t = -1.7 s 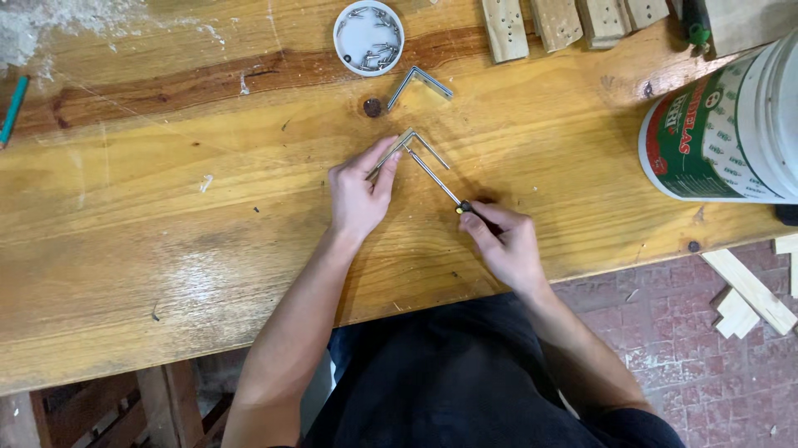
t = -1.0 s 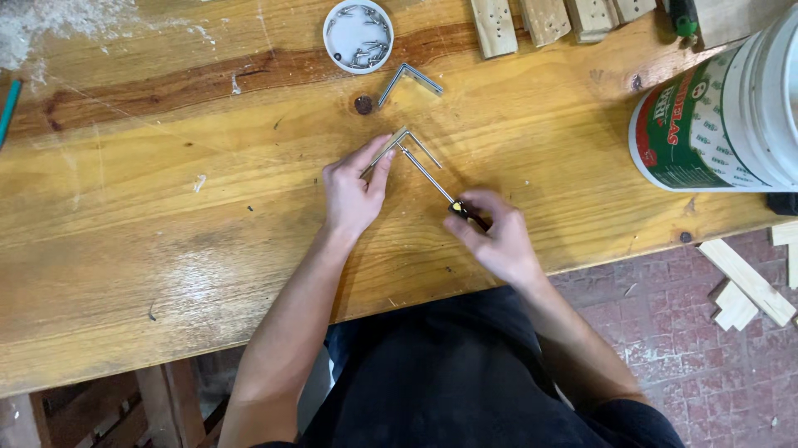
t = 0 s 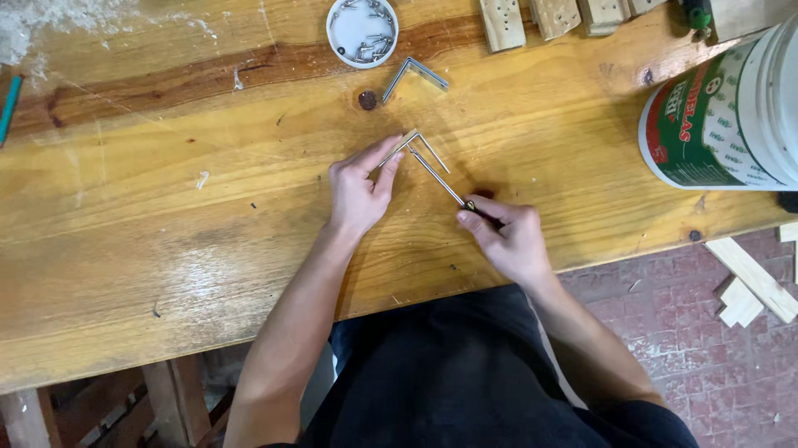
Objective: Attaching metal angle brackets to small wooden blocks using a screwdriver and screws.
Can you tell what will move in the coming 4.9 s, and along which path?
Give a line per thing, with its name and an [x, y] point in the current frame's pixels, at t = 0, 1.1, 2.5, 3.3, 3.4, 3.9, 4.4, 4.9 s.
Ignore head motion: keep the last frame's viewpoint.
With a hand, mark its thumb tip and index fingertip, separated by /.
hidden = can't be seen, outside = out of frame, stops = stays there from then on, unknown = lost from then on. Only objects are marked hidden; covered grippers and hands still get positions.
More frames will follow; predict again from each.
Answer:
black and yellow screwdriver: [466, 204] [520, 176] [538, 159] stops
small drilled wooden block: [393, 151] [392, 150] [421, 168] [420, 169] [420, 169] [418, 169] [416, 158] [412, 153]
metal angle bracket: [416, 134] [394, 119] [435, 136] [433, 136] [433, 136] [432, 135] [429, 127] [420, 123]
small silver screw: [410, 148] [388, 127] [433, 136] [431, 137] [430, 137] [430, 136] [422, 130] [415, 125]
left hand: [398, 152]/[404, 138] [383, 138]/[380, 116] [401, 165]/[407, 136] [405, 158]/[407, 142] [405, 159]/[407, 143] [401, 158]/[406, 142] [392, 154]/[396, 138] [387, 151]/[391, 135]
right hand: [464, 215]/[463, 200] [510, 188]/[513, 176] [441, 130]/[440, 118] [441, 130]/[439, 120] [440, 130]/[438, 120] [439, 131]/[439, 119] [445, 141]/[438, 113] [467, 155]/[455, 138]

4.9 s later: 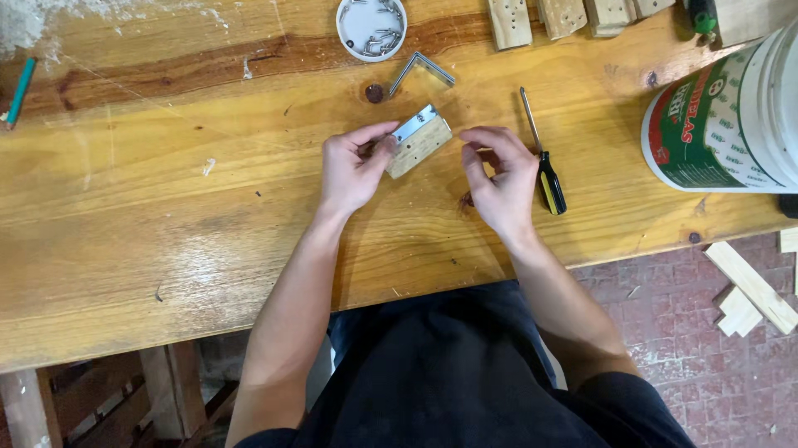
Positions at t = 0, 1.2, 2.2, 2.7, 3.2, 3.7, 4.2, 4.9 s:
black and yellow screwdriver: [542, 154] [542, 154] [542, 154] [542, 154] [542, 154] [542, 154] [541, 155] [469, 201]
small drilled wooden block: [418, 146] [427, 136] [431, 134] [415, 145] [421, 154] [420, 182] [412, 143] [405, 137]
metal angle bracket: [426, 116] [452, 145] [441, 159] [439, 127] [443, 140] [427, 161] [438, 129] [431, 122]
small silver screw: [421, 118] hidden hidden [433, 139] [432, 150] [431, 161] [430, 139] [422, 135]
left hand: [393, 143]/[397, 127] [404, 154]/[418, 148] [423, 154]/[431, 151] [416, 149]/[418, 135] [423, 155]/[427, 144] [420, 170]/[425, 159] [413, 148]/[415, 135] [407, 143]/[410, 130]
right hand: [472, 148]/[461, 131] [447, 171]/[446, 120] [446, 154]/[443, 143] [442, 151]/[446, 146] [441, 144]/[444, 145] [438, 160]/[440, 161] [513, 172]/[546, 139] [470, 212]/[459, 189]

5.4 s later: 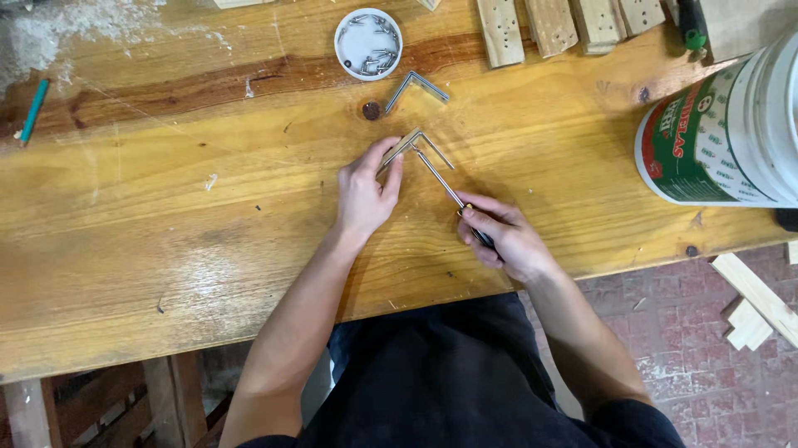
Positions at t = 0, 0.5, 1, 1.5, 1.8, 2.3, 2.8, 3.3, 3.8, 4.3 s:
black and yellow screwdriver: [460, 205] [467, 201] [463, 202] [458, 189] [494, 184] [498, 206] stops
small drilled wooden block: [398, 149] [401, 153] [398, 146] [386, 140] [384, 141] [393, 148] [395, 150] [384, 147] [384, 148] [400, 151]
metal angle bracket: [421, 134] [424, 137] [418, 130] [405, 120] [405, 119] [415, 128] [415, 133] [409, 129] [414, 130] [429, 138]
small silver screw: [414, 148] [418, 151] [411, 145] [400, 136] [398, 133] [409, 143] hidden hidden hidden hidden
left hand: [397, 156]/[400, 142] [399, 159]/[408, 143] [395, 154]/[397, 137] [388, 147]/[387, 131] [381, 146]/[380, 129] [394, 154]/[396, 137] [398, 155]/[400, 139] [386, 150]/[388, 137] [385, 151]/[386, 137] [398, 161]/[398, 144]
right hand: [467, 210]/[455, 193] [471, 209]/[460, 188] [467, 205]/[466, 184] [471, 200]/[458, 182] [500, 193]/[502, 174] [417, 161]/[421, 157] [414, 145]/[411, 146] [458, 142]/[445, 138] [442, 141]/[432, 145] [432, 148]/[430, 168]

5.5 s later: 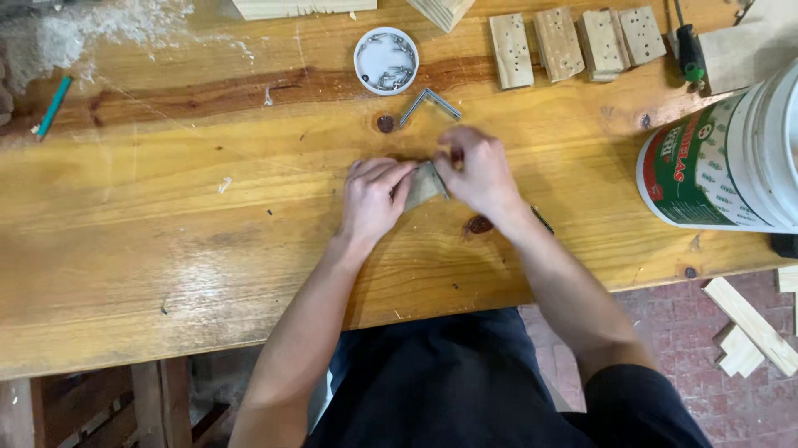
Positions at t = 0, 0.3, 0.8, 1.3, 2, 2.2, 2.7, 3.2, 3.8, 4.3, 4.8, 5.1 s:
small drilled wooden block: [421, 185] [418, 183] [415, 184] [419, 186] [428, 191] [426, 192] [419, 187] [418, 167] [410, 162] stops
white plastic lid of screws: [387, 61] [387, 61] [387, 61] [384, 75] [389, 82] stops
left hand: [409, 173]/[416, 168] [404, 166]/[410, 160] [403, 166]/[409, 160] [410, 170]/[415, 164] [419, 185]/[418, 182] [415, 186]/[413, 185] [410, 181]/[406, 178] [412, 167]/[404, 161] [403, 157]/[398, 157] [401, 160]/[399, 160] stops
right hand: [441, 147]/[438, 142] [412, 62]/[391, 60] [390, 45]/[378, 48] [417, 94]/[398, 107] [471, 203]/[461, 201] [446, 203]/[445, 188] [433, 184]/[430, 171] [437, 176]/[434, 165] [436, 175]/[436, 170] [437, 171]/[436, 165] stops

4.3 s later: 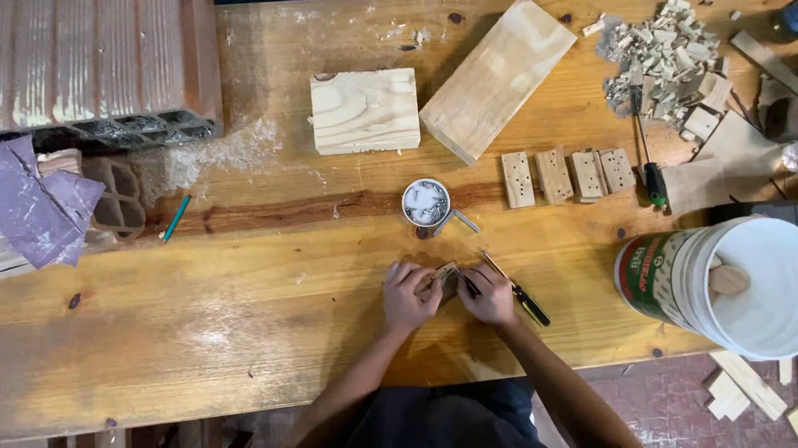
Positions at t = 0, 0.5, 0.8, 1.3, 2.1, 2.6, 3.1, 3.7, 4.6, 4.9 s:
small drilled wooden block: [444, 281] [442, 282] [443, 284] [446, 291] stops
left hand: [437, 278]/[435, 276] [435, 280]/[433, 278] [437, 281]/[434, 277] [437, 285]/[433, 278] [433, 288]/[434, 285] [445, 296]/[442, 288] [432, 290]/[431, 290] [443, 281]/[436, 280] stops

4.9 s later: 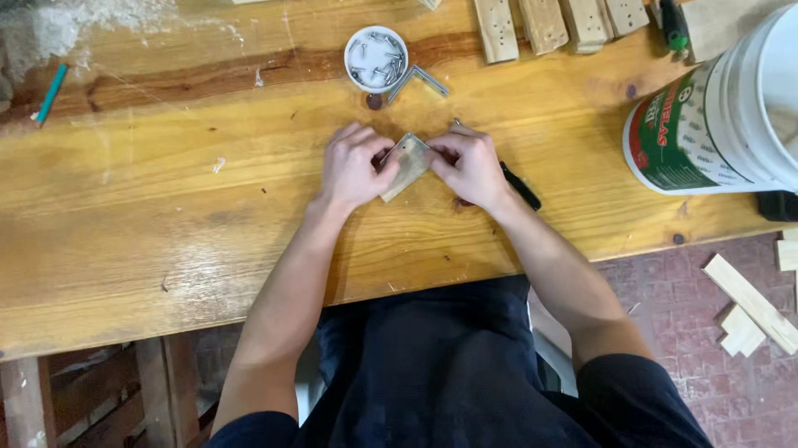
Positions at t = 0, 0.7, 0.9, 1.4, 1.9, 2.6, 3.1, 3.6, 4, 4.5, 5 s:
metal angle bracket: [409, 136] [408, 138] [408, 134] [436, 135] [427, 134] [424, 145] stops
left hand: [397, 155]/[391, 154] [397, 160]/[392, 160] [391, 149]/[390, 152] [407, 184]/[396, 146] [409, 182]/[403, 141] [405, 167]/[407, 137] [402, 164]/[408, 137] [397, 169]/[406, 147] [403, 168]/[406, 144] stops
right hand: [429, 158]/[427, 152] [430, 155]/[425, 150] [427, 160]/[424, 149] [454, 130]/[445, 124] [436, 121]/[432, 117] [433, 138]/[423, 134] [428, 141]/[419, 129] [417, 154]/[414, 140] stops

